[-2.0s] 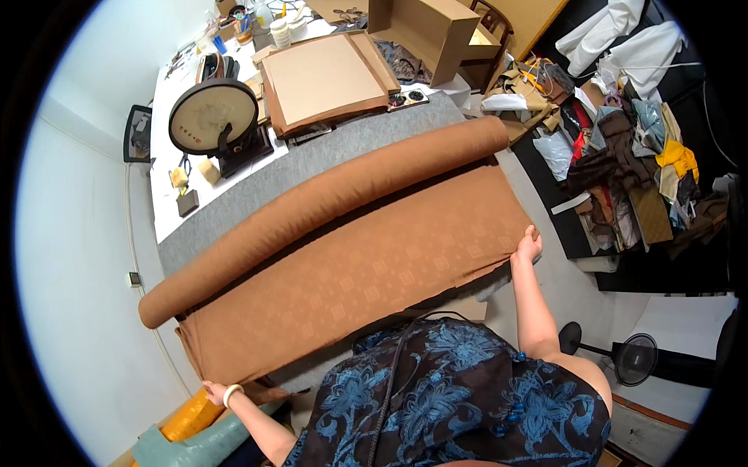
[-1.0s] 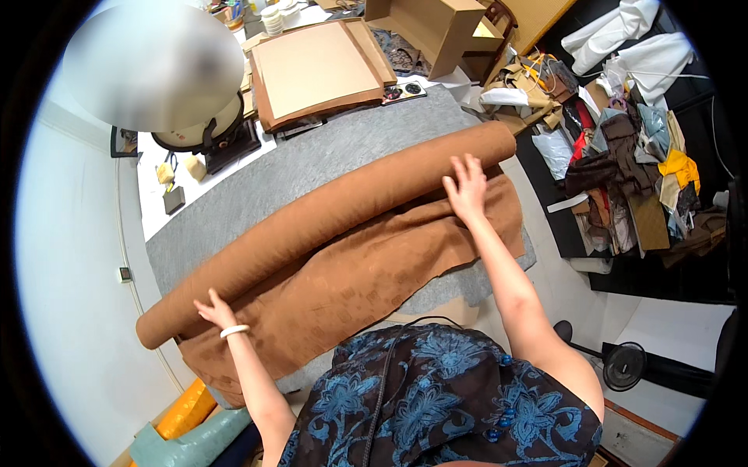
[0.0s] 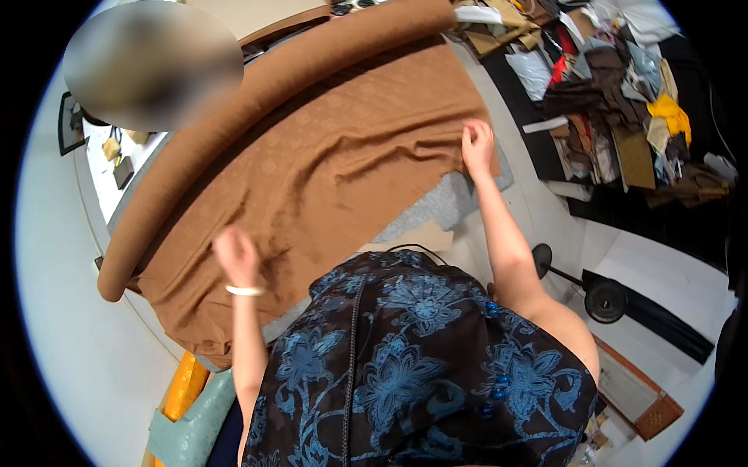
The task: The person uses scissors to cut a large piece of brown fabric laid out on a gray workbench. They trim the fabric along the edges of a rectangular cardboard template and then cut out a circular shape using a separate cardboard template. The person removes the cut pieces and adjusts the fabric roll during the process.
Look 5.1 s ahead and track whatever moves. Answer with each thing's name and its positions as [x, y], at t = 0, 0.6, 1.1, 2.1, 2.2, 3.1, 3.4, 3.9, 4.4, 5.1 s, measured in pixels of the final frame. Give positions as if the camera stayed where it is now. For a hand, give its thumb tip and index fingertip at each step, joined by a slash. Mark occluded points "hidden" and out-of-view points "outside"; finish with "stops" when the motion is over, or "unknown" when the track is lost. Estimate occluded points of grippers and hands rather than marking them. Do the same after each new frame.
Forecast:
roll of brown patterned fabric: [292, 152] [314, 175] [306, 177] [299, 251] [299, 251] [350, 131] [364, 131] [335, 136] [324, 143] [322, 135]
cardboard template with round cutout: [418, 239] [418, 239] [428, 251] [547, 392] [553, 367] [233, 213] [240, 195] [257, 244] [242, 226] [302, 191]
left hand: [241, 234]/[238, 231] [309, 276]/[309, 275] [311, 278]/[312, 277] [468, 317]/[468, 313] [468, 293]/[467, 282] [198, 455]/[175, 431] [211, 425]/[189, 399] [220, 438]/[216, 422] [187, 392]/[183, 378] [210, 313]/[212, 301]
right hand: [466, 128]/[467, 124] [489, 183]/[490, 177] [452, 244]/[450, 243] [675, 347]/[675, 331] [677, 341]/[678, 326] [497, 161]/[502, 164] [443, 187]/[441, 179] [387, 236]/[382, 235] [384, 261]/[379, 256] [490, 159]/[496, 160]

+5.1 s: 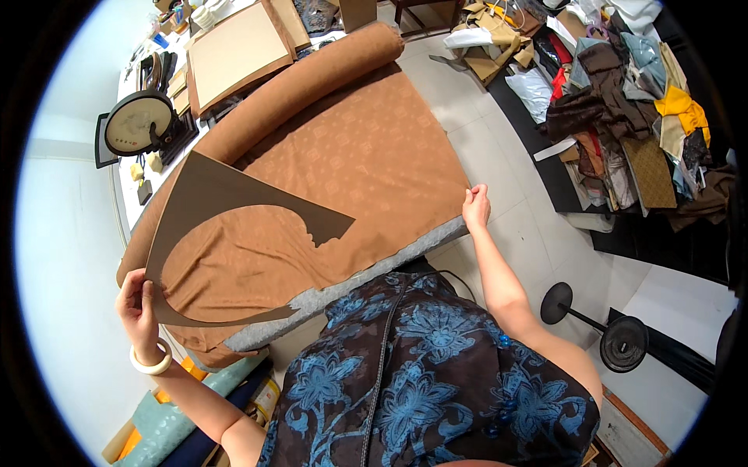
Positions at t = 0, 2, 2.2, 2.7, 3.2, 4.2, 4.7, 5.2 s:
roll of brown patterned fabric: [298, 169] [294, 183] [294, 183] [294, 183] [294, 183] [302, 184] [277, 209] [266, 216]
cardboard template with round cutout: [234, 216] [377, 159] [381, 167] stops
left hand: [147, 282]/[150, 275] [333, 211]/[330, 213] [341, 219]/[336, 217] [341, 218]/[337, 215] [331, 234]/[328, 235] [312, 272]/[309, 281] [302, 305]/[296, 308] [229, 308]/[232, 310]
right hand: [468, 191]/[475, 192] [455, 180]/[453, 170] [454, 183]/[454, 175] [456, 180]/[457, 174] [478, 179]/[479, 177] [475, 187]/[479, 189] [471, 179]/[477, 171] [346, 235]/[343, 230]

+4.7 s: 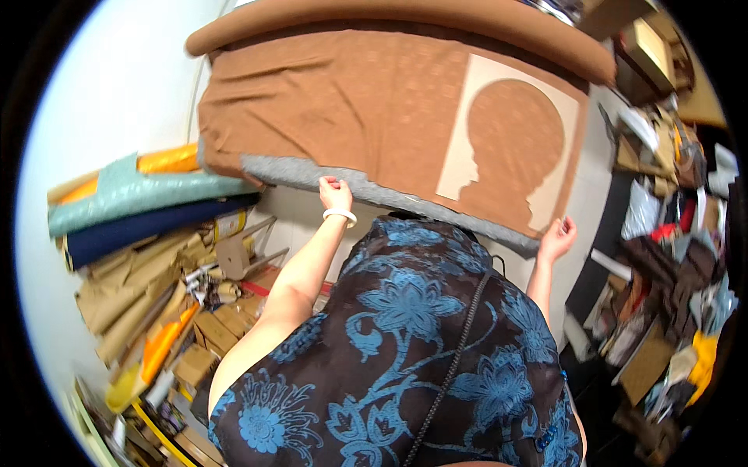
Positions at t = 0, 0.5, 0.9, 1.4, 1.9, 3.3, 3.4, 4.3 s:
roll of brown patterned fabric: [392, 88] [371, 84] [356, 73] [371, 67] [394, 89] [407, 84] stops
black scissors: hidden hidden hidden [316, 127] [355, 216] [566, 244] [549, 248] [421, 242]
left hand: [338, 180]/[331, 179] [268, 132]/[269, 136] [243, 75]/[253, 73] [240, 88]/[252, 82] [243, 162]/[249, 162] [393, 195]/[408, 179] [403, 202]/[419, 182] [403, 210]/[418, 191]
right hand: [558, 219]/[567, 217] [442, 162]/[443, 156] [307, 156]/[301, 137] [314, 139]/[329, 131] [375, 239]/[378, 224] [546, 247]/[549, 255] [528, 258]/[531, 261] [413, 267]/[411, 262]

